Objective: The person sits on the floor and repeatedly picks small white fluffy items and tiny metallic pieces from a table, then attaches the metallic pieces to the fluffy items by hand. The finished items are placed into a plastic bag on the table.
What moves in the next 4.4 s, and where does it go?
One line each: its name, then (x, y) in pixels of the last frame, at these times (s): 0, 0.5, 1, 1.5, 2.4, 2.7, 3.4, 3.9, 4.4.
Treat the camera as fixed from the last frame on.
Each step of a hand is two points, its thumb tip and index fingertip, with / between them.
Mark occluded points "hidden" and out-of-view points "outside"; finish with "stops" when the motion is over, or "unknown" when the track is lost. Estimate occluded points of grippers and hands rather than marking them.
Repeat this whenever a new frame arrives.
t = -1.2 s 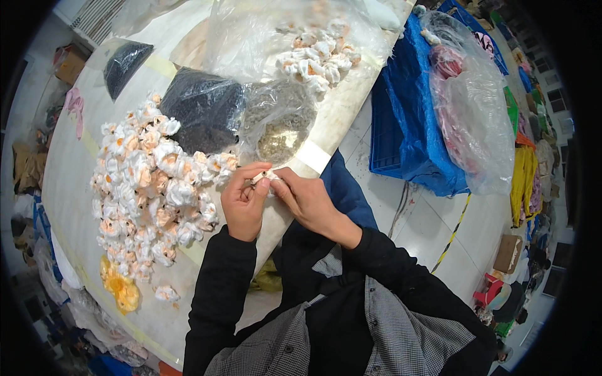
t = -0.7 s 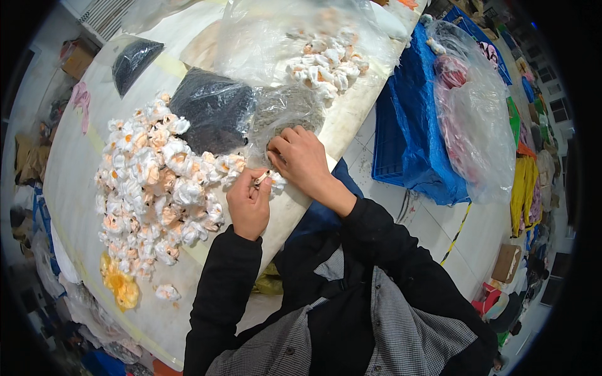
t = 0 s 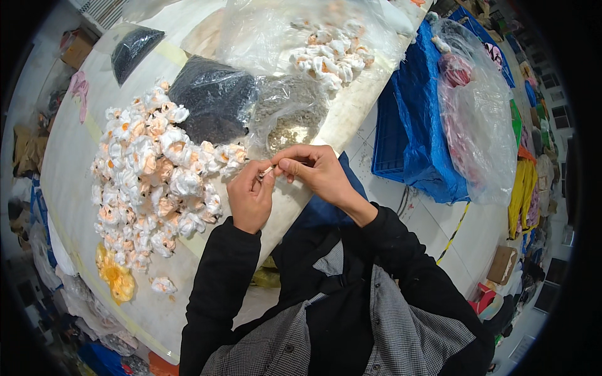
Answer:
left hand: (270, 172)/(268, 169) (274, 172)/(274, 166) (272, 178)/(272, 170) (271, 175)/(271, 171) (272, 172)/(271, 161) (295, 180)/(295, 179) (311, 185)/(304, 174) (303, 181)/(298, 170) (305, 193)/(311, 184)
right hand: (280, 164)/(272, 162) (283, 164)/(278, 166) (282, 172)/(279, 170) (280, 175)/(285, 168) (269, 170)/(280, 167) (296, 181)/(304, 179) (304, 180)/(311, 175) (306, 186)/(314, 182) (309, 179)/(304, 179)

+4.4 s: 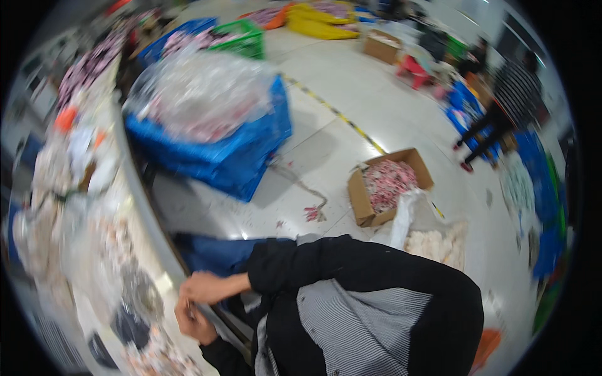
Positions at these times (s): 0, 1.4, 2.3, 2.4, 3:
left hand: (189, 303)/(184, 296) (190, 301)/(182, 300) (190, 306)/(181, 303) (190, 306)/(181, 303) (188, 308)/(176, 305)
right hand: (183, 295)/(187, 295) (187, 296)/(181, 294) (201, 297)/(183, 296) stops

